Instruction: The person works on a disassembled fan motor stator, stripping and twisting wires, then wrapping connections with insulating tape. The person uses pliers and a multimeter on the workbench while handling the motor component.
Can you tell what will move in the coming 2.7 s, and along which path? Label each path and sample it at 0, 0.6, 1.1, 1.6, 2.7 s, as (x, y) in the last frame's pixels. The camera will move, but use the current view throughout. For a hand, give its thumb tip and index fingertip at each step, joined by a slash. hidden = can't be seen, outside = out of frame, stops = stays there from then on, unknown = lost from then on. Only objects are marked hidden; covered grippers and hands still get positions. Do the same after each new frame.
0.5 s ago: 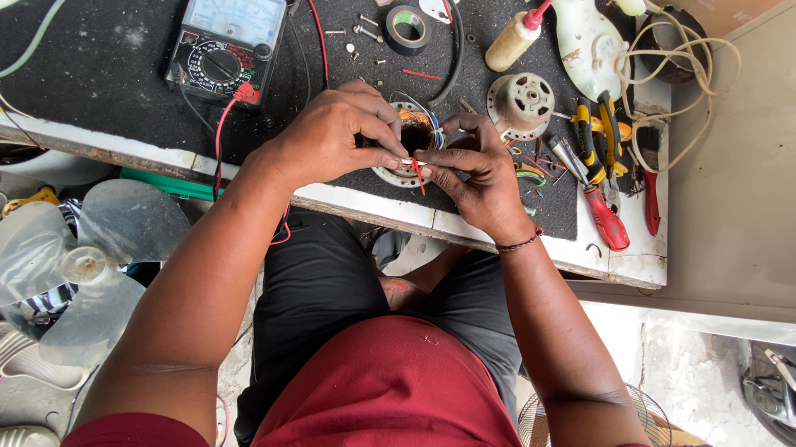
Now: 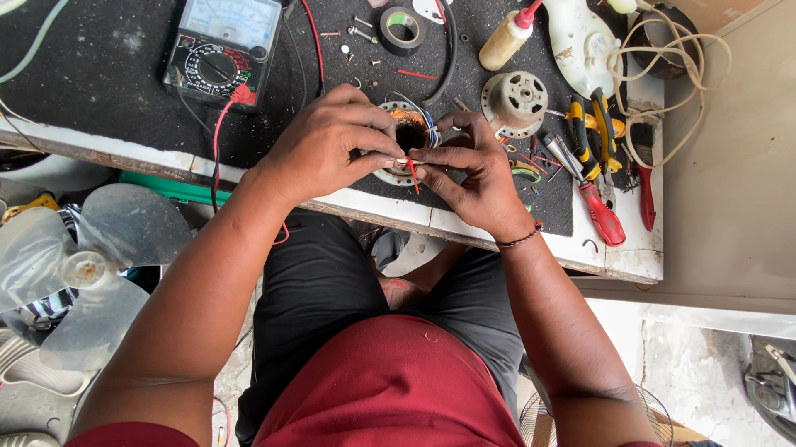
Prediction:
right hand: (418, 167)/(415, 151) (416, 164)/(416, 149) (433, 162)/(441, 135) (404, 183)/(402, 207) (412, 176)/(406, 196)

